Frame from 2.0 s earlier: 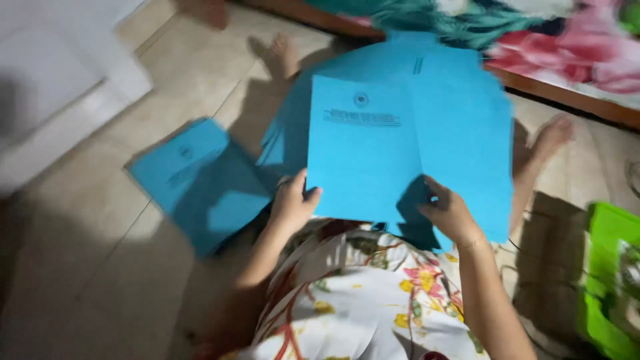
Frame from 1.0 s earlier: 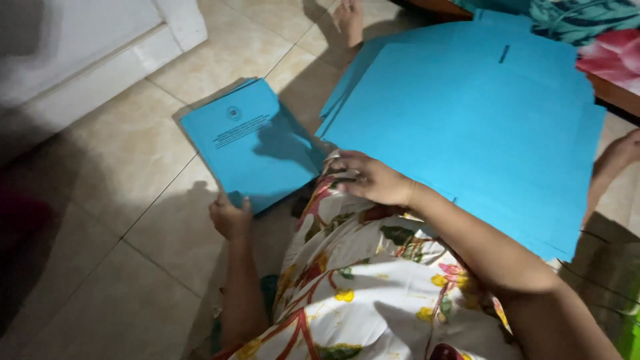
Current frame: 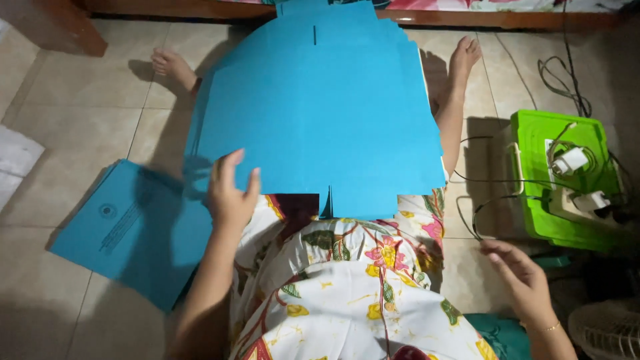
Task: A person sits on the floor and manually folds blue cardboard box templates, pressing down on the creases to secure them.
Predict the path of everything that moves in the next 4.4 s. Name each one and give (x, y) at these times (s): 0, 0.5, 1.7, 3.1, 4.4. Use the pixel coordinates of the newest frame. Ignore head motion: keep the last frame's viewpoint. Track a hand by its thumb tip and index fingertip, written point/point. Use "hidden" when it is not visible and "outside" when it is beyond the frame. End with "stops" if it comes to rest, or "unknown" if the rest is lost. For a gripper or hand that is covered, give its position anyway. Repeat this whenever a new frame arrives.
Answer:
blue printed cardboard folder: (320, 125) (320, 125) (320, 125) (307, 135) (301, 142)
left hand: (255, 172)/(241, 152) (326, 138)/(324, 116) (329, 151)/(309, 122) (333, 182)/(336, 144) (276, 183)/(239, 158)
right hand: (494, 261)/(486, 246) (502, 330)/(505, 319) (372, 110)/(395, 91) (385, 134)/(393, 133) (361, 96)/(367, 85)

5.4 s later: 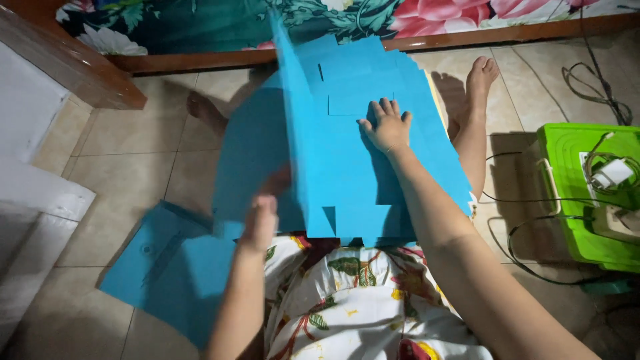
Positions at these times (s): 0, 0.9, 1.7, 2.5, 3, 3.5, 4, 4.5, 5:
blue printed cardboard folder: (335, 160) (355, 166) stops
left hand: (264, 197)/(276, 215) (357, 168)/(340, 142) (359, 167)/(340, 141) (358, 166)/(340, 141) (340, 125)/(316, 107) (340, 209)/(329, 179) (333, 119)/(314, 102) (347, 216)/(334, 185) (342, 126)/(322, 109)
right hand: (363, 121)/(374, 103) (371, 169)/(387, 143) (373, 177)/(385, 149) (365, 132)/(379, 111) (364, 174)/(377, 152) stops

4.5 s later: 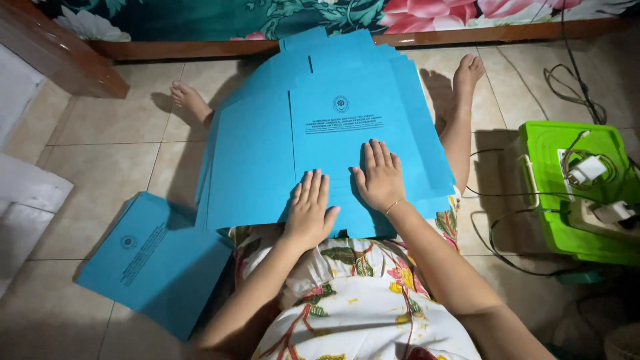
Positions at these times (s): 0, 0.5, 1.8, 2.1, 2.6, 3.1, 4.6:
blue printed cardboard folder: (345, 158) (348, 157) (352, 151) (350, 152) (359, 159) stops
left hand: (338, 208)/(326, 176) (334, 120)/(314, 102) (339, 188)/(326, 162) (340, 186)/(326, 162) (338, 194)/(328, 166) (339, 195)/(328, 168) (349, 146)/(326, 119)
right hand: (355, 166)/(368, 145) (357, 164)/(370, 143) (376, 194)/(385, 165) (370, 171)/(382, 145) (363, 123)/(381, 106) (363, 114)/(382, 95) (372, 123)/(396, 110)

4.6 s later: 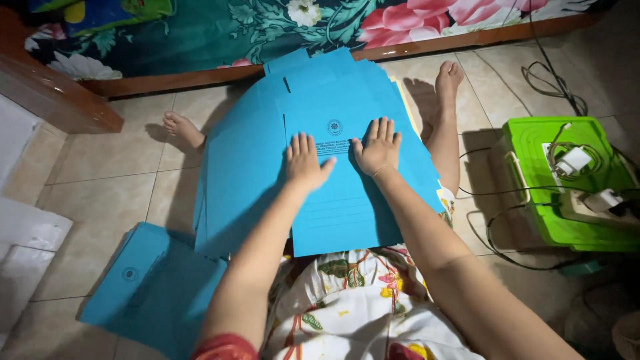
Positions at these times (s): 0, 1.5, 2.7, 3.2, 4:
blue printed cardboard folder: (343, 177) (345, 178) (171, 251) (110, 322) (146, 309)
left hand: (334, 161)/(309, 138) (311, 232)/(313, 215) (184, 323)/(161, 315) outside (271, 269)/(256, 239)
right hand: (354, 138)/(376, 122) (368, 138)/(372, 129) (259, 232)/(252, 224) (194, 291)/(194, 290) (364, 217)/(351, 205)

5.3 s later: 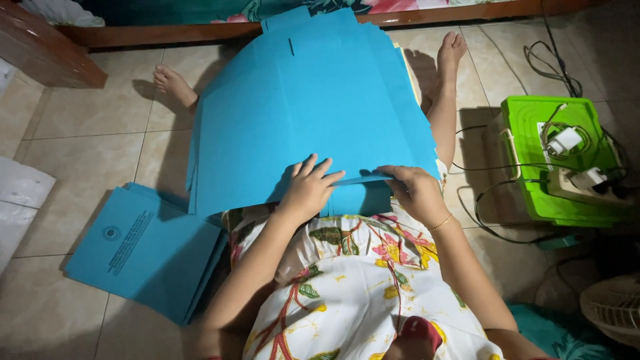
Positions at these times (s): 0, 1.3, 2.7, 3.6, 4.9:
blue printed cardboard folder: (310, 130) (309, 127) (306, 129) (303, 125) (296, 125)
left hand: (333, 185)/(345, 174) (311, 140)/(303, 166) (324, 178)/(325, 151) (343, 169)/(332, 159) (344, 163)/(338, 137)
right hand: (388, 182)/(379, 170) (371, 185)/(382, 151) (378, 162)/(383, 156) (409, 125)/(416, 110) (352, 20)/(358, 31)

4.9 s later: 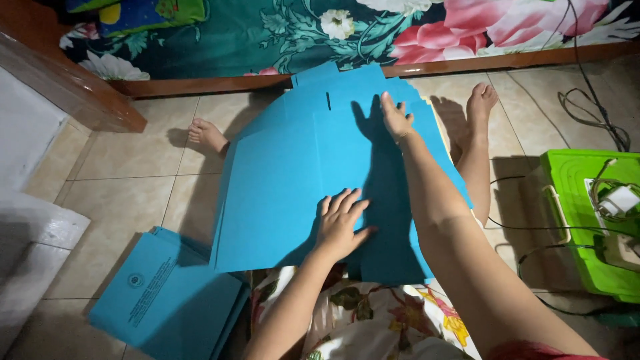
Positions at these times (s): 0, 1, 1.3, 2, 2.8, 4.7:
blue printed cardboard folder: (325, 190) (322, 190) (326, 189) (328, 193) (324, 196) (379, 171)
left hand: (374, 230)/(367, 203) (306, 223)/(276, 208) (262, 234)/(226, 241) (247, 233)/(231, 240) (244, 234)/(223, 244) (377, 198)/(357, 169)
right hand: (382, 87)/(386, 94) (380, 118)/(386, 114) (379, 127)/(380, 107) (365, 128)/(372, 112) (367, 131)/(376, 115) (424, 96)/(422, 101)

